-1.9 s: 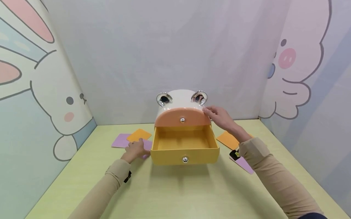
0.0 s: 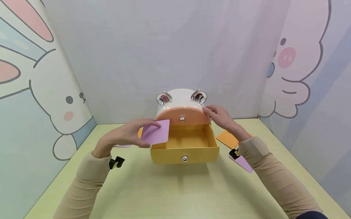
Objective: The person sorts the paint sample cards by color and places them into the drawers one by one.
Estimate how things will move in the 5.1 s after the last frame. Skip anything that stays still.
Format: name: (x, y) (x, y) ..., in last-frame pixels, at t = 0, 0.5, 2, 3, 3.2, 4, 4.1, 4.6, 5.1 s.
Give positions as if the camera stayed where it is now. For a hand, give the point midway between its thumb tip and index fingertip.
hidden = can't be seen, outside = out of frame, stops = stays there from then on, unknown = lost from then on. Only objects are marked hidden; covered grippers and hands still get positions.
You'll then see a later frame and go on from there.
purple paint sample card: (155, 132) (165, 134) (172, 143) stops
purple paint sample card: (123, 146) (123, 146) (125, 139) (119, 140) (118, 139) (125, 128) (128, 128) (135, 128) (144, 129)
orange paint sample card: (140, 133) (140, 133) (140, 133) (133, 139) (132, 138) (139, 145) stops
left hand: (153, 138) (163, 140) (124, 142) (114, 143) (113, 142) (121, 131) (123, 130) (133, 133) (141, 137)

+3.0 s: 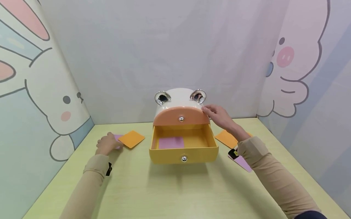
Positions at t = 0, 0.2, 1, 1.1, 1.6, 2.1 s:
purple paint sample card: (117, 141) (116, 139) (124, 129) (126, 128) (135, 128) (144, 130)
orange paint sample card: (132, 139) (131, 139) (138, 145) stops
left hand: (113, 144) (112, 143) (119, 131) (121, 130) (132, 133) (140, 137)

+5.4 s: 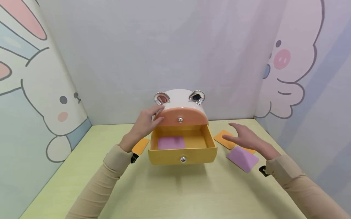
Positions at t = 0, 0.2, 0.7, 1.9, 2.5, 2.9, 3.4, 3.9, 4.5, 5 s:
purple paint sample card: (242, 159) (242, 159) (241, 158) (234, 145) (232, 129) (220, 126) (208, 127) (202, 128) (199, 129) (193, 141)
right hand: (228, 131) (235, 146) (242, 161) (236, 147) (235, 130) (224, 127) (210, 128) (205, 127) (201, 130) (198, 139)

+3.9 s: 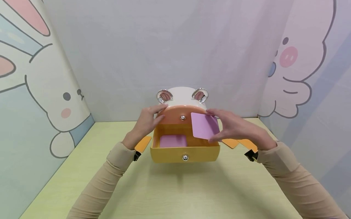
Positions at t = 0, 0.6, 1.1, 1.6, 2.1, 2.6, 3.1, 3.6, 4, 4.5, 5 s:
yellow drawer: (185, 147) (185, 147) (185, 147) (185, 147) (185, 148) (185, 146) (185, 140) (184, 135) (184, 133) stops
grey drawer: hidden hidden hidden hidden hidden hidden hidden hidden (174, 144) (174, 144) (183, 143)
purple paint sample card: (206, 127) (202, 128) (196, 140) (196, 140) (196, 140) (196, 140) (196, 140) hidden hidden hidden hidden
right hand: (209, 126) (204, 129) (202, 138) (184, 173) (181, 163) (182, 160) (182, 152) (181, 145) (181, 139) (180, 135) (179, 151)

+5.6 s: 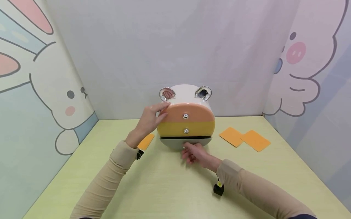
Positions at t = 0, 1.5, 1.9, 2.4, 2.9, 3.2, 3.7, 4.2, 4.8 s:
grey drawer: (186, 144) (188, 157) stops
orange paint sample card: (256, 141) (256, 141) (256, 141) (256, 141) (255, 143) (254, 142) (252, 140) (244, 135) (231, 136)
right hand: (182, 152) (184, 180) (186, 182) (225, 131) (247, 136) (249, 137) (247, 135) (237, 131) (224, 136)

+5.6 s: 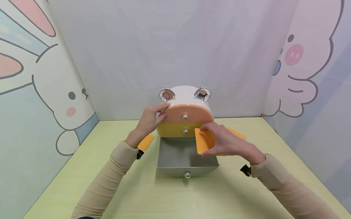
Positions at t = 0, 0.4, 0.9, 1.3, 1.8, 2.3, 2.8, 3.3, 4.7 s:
orange paint sample card: (208, 142) (202, 144) (191, 159) stops
orange paint sample card: (236, 134) (236, 134) (236, 134) (236, 134) (231, 137) (232, 137) (232, 136) (231, 136) (193, 147)
right hand: (202, 144) (196, 147) (207, 133) (230, 132) (234, 138) (235, 138) (234, 136) (234, 137) (193, 151)

